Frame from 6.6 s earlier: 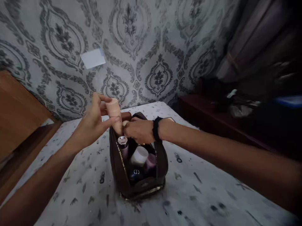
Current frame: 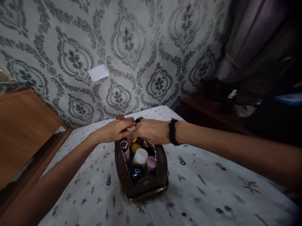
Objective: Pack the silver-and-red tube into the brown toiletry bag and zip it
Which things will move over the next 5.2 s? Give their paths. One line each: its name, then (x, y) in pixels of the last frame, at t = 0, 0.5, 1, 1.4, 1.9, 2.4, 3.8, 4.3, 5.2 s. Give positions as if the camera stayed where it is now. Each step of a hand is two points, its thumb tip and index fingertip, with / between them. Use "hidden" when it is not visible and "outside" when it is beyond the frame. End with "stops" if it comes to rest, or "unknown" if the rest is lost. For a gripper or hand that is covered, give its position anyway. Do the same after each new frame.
beige cosmetic tube: (132, 131) (134, 134) (132, 134) (131, 133) (132, 133) (131, 133) (130, 132) (125, 135) (130, 135)
left hand: (131, 133)/(134, 129) (133, 137)/(136, 135) (128, 137)/(134, 136) (129, 137)/(134, 135) (129, 136)/(136, 129) (129, 137)/(136, 128) (128, 139)/(133, 131) (120, 134)/(128, 126) (125, 136)/(126, 135)
right hand: (142, 139)/(135, 143) (145, 132)/(144, 138) (146, 130)/(141, 133) (146, 131)/(140, 135) (146, 138)/(143, 143) (148, 130)/(136, 132) (143, 127)/(135, 130) (138, 130)/(130, 129) (130, 137)/(131, 135)

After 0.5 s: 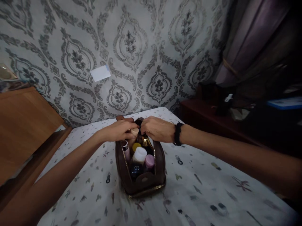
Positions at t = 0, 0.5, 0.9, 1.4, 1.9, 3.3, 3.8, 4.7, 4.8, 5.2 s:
beige cosmetic tube: (134, 133) (132, 133) (132, 133) (132, 132) (132, 133) (131, 131) (126, 134) (131, 134) (132, 134) (133, 136)
left hand: (133, 136)/(136, 134) (129, 136)/(134, 135) (130, 136)/(134, 134) (130, 136)/(137, 129) (129, 136)/(136, 128) (129, 137)/(133, 131) (121, 133)/(129, 125) (126, 135)/(127, 134) (126, 135)/(127, 135) (126, 135)/(129, 133)
right hand: (145, 132)/(144, 137) (146, 129)/(141, 133) (146, 131)/(141, 134) (146, 137)/(143, 142) (148, 129)/(137, 131) (143, 127)/(135, 130) (139, 130)/(131, 129) (130, 136)/(132, 134) (129, 136)/(131, 134) (130, 138)/(132, 135)

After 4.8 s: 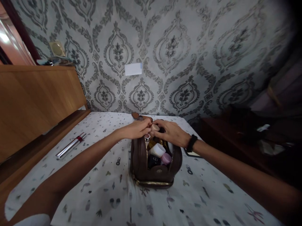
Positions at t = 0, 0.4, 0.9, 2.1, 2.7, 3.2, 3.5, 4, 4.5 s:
silver-and-red tube: (71, 146) (71, 146) (71, 146) (72, 142) (92, 151) (90, 158) (91, 157) (90, 159) (80, 167)
left hand: (150, 129)/(150, 129) (151, 128)/(153, 128) (152, 127)/(154, 128) (77, 144)/(76, 142) (96, 146)/(102, 151) (96, 134)/(101, 136) (94, 132)/(102, 135) (94, 134)/(105, 137) (68, 154)/(69, 150)
right hand: (153, 131)/(153, 130) (154, 132)/(155, 131) (155, 130)/(153, 128) (118, 214)/(101, 211) (100, 161)/(98, 160) (90, 171)/(97, 168) (91, 172)/(97, 168) (93, 171)/(97, 168) (84, 179)/(91, 177)

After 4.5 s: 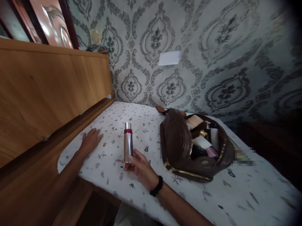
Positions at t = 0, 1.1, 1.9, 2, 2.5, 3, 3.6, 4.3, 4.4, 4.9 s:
silver-and-red tube: (128, 144) (139, 131) (140, 128) (139, 129) (139, 127) (139, 125) (140, 125) (157, 131) (157, 132) (161, 129)
left hand: (102, 135)/(100, 131) (117, 121)/(117, 121) (132, 118)/(138, 118) (132, 118)/(138, 118) (130, 117)/(135, 117) (131, 117)/(134, 116) (132, 118)/(137, 116) (142, 132)/(143, 126) (143, 133)/(144, 128) (152, 130)/(147, 124)
right hand: (129, 155)/(129, 156) (140, 146)/(138, 148) (143, 143)/(137, 149) (142, 145)/(138, 149) (144, 143)/(137, 148) (143, 144)/(141, 148) (146, 141)/(137, 148) (153, 144)/(139, 145) (152, 145)/(137, 144) (147, 139)/(136, 142)

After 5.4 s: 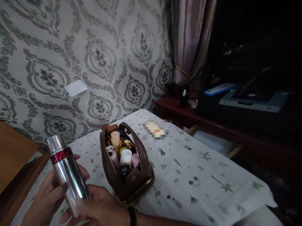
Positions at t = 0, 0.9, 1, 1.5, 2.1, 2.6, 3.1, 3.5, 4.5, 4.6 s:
silver-and-red tube: (69, 176) (146, 135) (143, 137) (135, 139) (134, 143) (133, 141) (125, 138) (124, 129) (119, 134) (120, 139)
left hand: (68, 180)/(76, 155) (113, 141)/(118, 134) (113, 141)/(118, 134) (112, 143)/(116, 134) (111, 143)/(115, 137) (109, 139)/(114, 134) (112, 123)/(115, 121) (107, 116)/(108, 113) (119, 135)/(122, 134) (120, 138)/(122, 138)
right hand: (78, 200)/(66, 203) (151, 147)/(153, 158) (148, 148)/(149, 157) (141, 145)/(144, 156) (139, 147)/(141, 160) (136, 146)/(142, 157) (129, 143)/(135, 151) (132, 131)/(133, 139) (145, 137)/(143, 138) (145, 138)/(143, 139)

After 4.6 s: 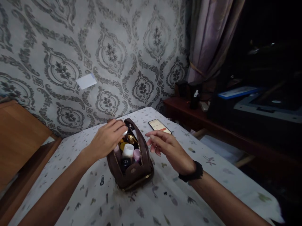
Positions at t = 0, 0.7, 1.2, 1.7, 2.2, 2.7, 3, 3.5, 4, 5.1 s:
silver-and-red tube: (124, 133) (123, 133) (122, 138) (121, 132) (122, 132) (121, 134) (123, 138) (124, 138) (127, 138) (121, 142)
left hand: (124, 133)/(126, 133) (124, 147)/(125, 152) (111, 131)/(112, 131) (111, 133)/(113, 133) stops
right hand: (148, 135)/(146, 136) (145, 141)/(144, 143) (137, 136)/(133, 138) (115, 146)/(120, 139) (118, 151)/(116, 138) (119, 142)/(116, 136) (126, 132)/(121, 134) (124, 132)/(118, 134) (124, 135)/(119, 138) (120, 154)/(117, 143)

